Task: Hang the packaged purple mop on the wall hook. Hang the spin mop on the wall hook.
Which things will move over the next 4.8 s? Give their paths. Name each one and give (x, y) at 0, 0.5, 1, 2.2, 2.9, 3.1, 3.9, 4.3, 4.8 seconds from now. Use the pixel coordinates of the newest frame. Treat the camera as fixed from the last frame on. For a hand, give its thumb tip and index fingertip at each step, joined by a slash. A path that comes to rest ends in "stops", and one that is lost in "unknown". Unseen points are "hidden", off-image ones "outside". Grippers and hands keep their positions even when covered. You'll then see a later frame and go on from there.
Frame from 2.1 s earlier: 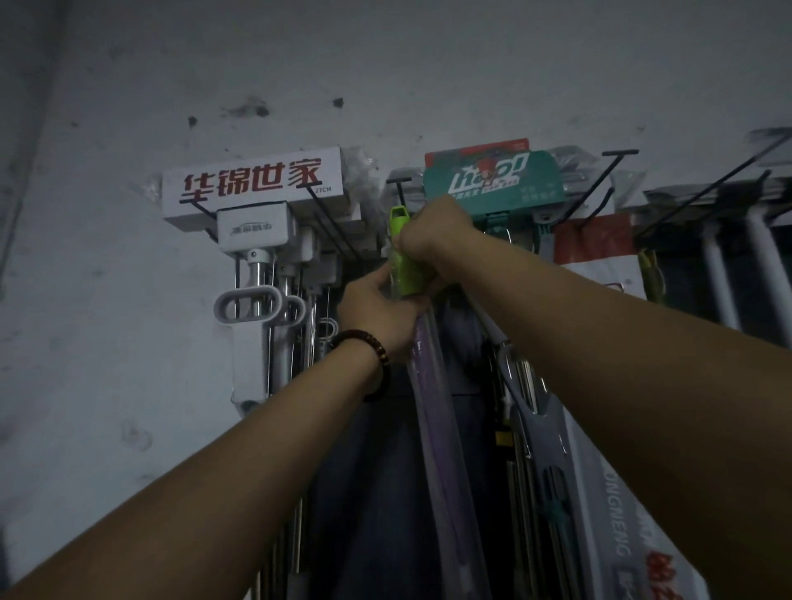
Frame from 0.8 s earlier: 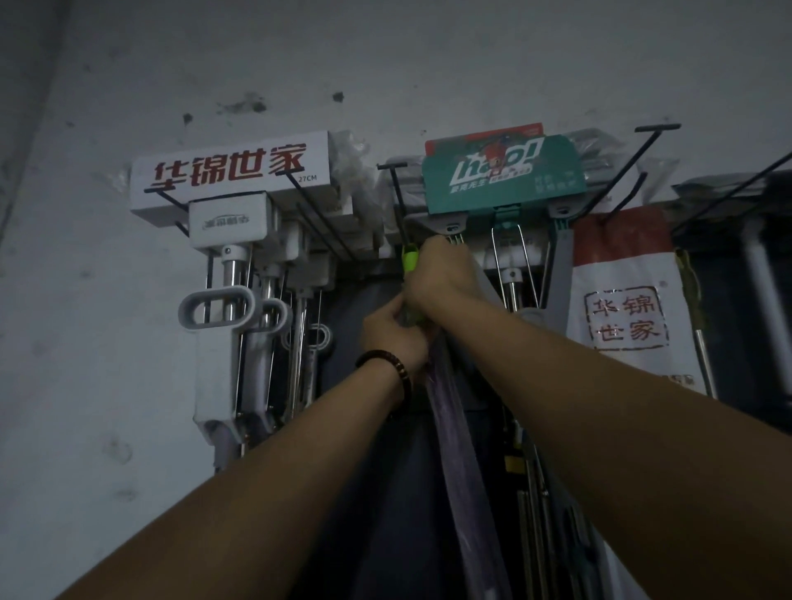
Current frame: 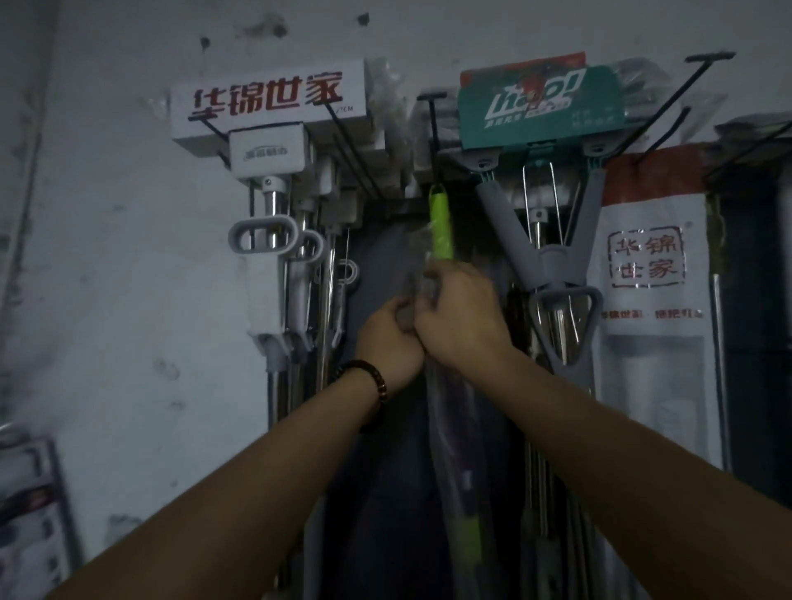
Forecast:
packaged purple mop with green handle: (460, 482) (415, 465) stops
left hand: (424, 329)/(426, 309) outside unknown
right hand: (423, 296)/(426, 277) outside outside outside outside unknown

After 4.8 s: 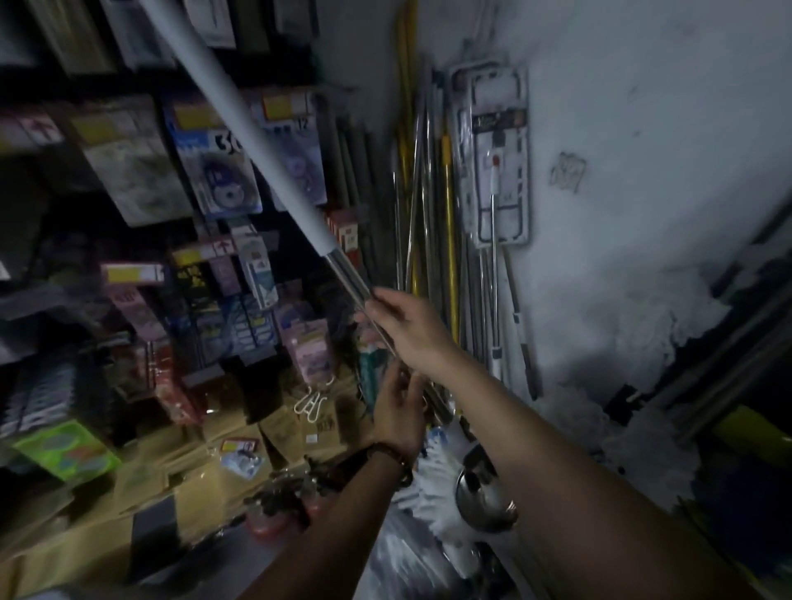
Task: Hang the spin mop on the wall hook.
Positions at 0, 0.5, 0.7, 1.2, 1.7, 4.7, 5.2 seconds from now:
spin mop with white grip: (390, 340) (464, 275) (497, 256) (555, 211) (756, 44) (633, 396) (633, 396)
left hand: (424, 368)/(423, 355) (486, 334)/(478, 338) (479, 167)/(468, 163) (645, 13)/outside outside (528, 408)/(534, 408) (455, 495)/(456, 493)
right hand: (370, 306)/(369, 293) (477, 196)/(467, 174) (513, 191)/(511, 163) (622, 118)/(626, 95) outside (533, 409)/(523, 415) (504, 488)/(506, 490)

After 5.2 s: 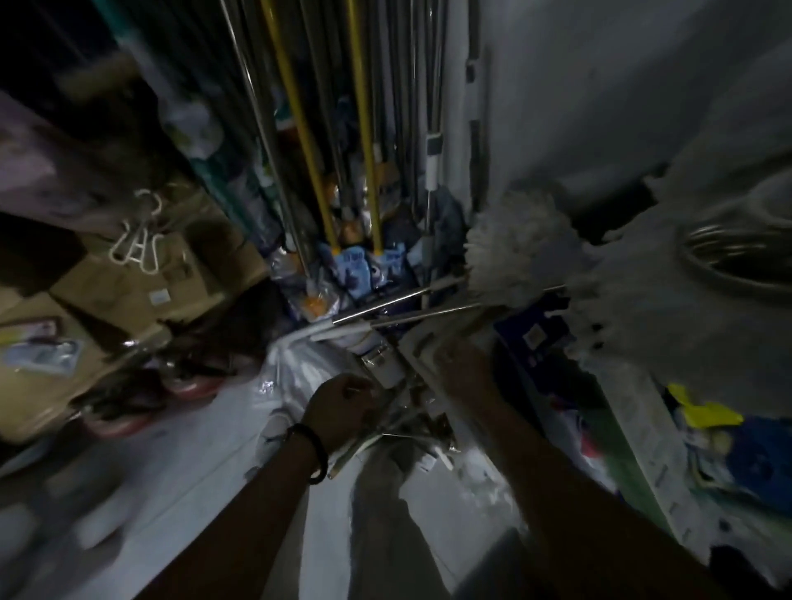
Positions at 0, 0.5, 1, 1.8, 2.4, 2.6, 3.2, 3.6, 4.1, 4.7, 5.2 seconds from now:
spin mop with white grip: (452, 309) (469, 307) (480, 320) (463, 376) (461, 455) (477, 480) (505, 563) (449, 549) (517, 519) hidden hidden
left hand: (370, 401)/(370, 396) (412, 375)/(414, 376) (407, 382)/(412, 386) (393, 422)/(395, 432) (373, 459)/(374, 463) (382, 475)/(385, 478) (438, 506)/(433, 501) (444, 554)/(433, 519) outside unknown
right hand: (437, 363)/(439, 359) (474, 317)/(472, 299) (479, 338)/(478, 332) (438, 375)/(444, 368) (438, 459)/(442, 451) (456, 474)/(461, 472) (493, 573)/(483, 533) outside/(469, 588) outside unknown

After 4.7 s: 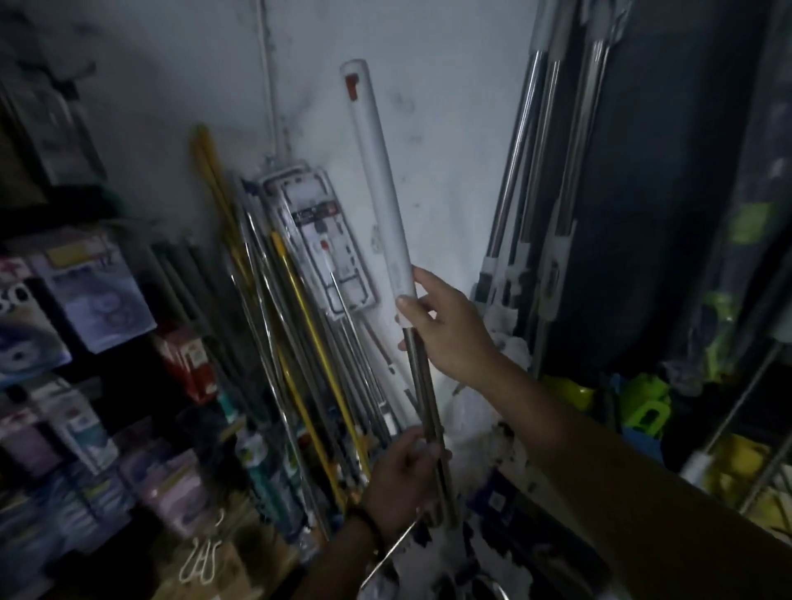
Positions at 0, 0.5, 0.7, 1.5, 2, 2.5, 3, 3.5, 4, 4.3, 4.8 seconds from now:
spin mop with white grip: (420, 371) (409, 292) (410, 258) (493, 76) (514, 63) (513, 78) (521, 107) (492, 190) stops
left hand: (436, 445)/(440, 443) (405, 172)/(414, 165) (414, 141)/(419, 127) outside outside outside outside (482, 117)/(496, 106) (391, 350)/(392, 348) (358, 476)/(355, 473) (340, 597)/(341, 586)
right hand: (399, 296)/(395, 267) (405, 217)/(412, 187) (402, 178)/(404, 158) outside outside outside outside (480, 79)/(485, 72) (401, 344)/(401, 342) (384, 480)/(383, 488) (379, 580)/(383, 590)

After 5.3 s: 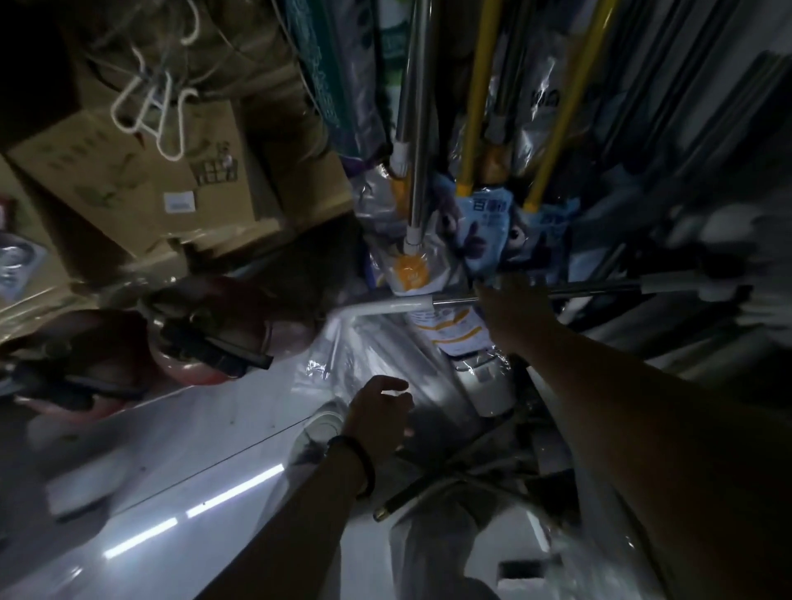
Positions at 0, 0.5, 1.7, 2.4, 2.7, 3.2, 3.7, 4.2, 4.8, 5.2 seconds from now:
spin mop with white grip: (544, 293) (558, 307) outside hidden hidden hidden hidden hidden hidden hidden
left hand: (408, 400)/(408, 389) (422, 419)/(426, 420) outside unknown
right hand: (478, 308)/(493, 289) (532, 318)/(507, 287) (385, 557)/(329, 536) unknown

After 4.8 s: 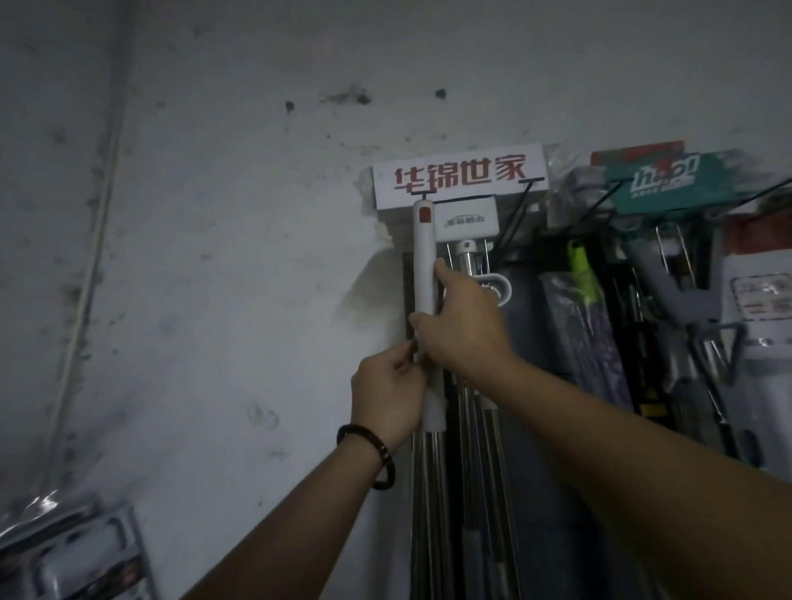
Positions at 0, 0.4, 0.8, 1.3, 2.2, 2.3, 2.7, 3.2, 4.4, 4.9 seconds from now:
spin mop with white grip: (418, 507) (418, 507) (418, 507) (418, 507) (402, 473) (404, 471) (410, 476) (410, 476) hidden hidden
spin mop with white grip: (434, 470) (441, 443) (433, 433) (445, 431) (445, 445) (444, 444) (441, 448) (441, 446) (428, 449) (428, 429)
left hand: (425, 352)/(439, 359) (430, 341)/(445, 348) (434, 337)/(442, 350) (418, 346)/(429, 356) (428, 414)/(431, 391) (424, 413)/(426, 389) (402, 389)/(407, 391) (423, 414)/(414, 381) (434, 435)/(423, 392) (413, 303)/(400, 246)
right hand: (413, 317)/(426, 270) (430, 312)/(431, 264) (429, 317)/(430, 284) (435, 322)/(434, 268) (423, 327)/(430, 271) (422, 328)/(429, 272) (420, 329)/(429, 274) (422, 327)/(427, 276) (424, 379)/(423, 353) (465, 243)/(462, 207)

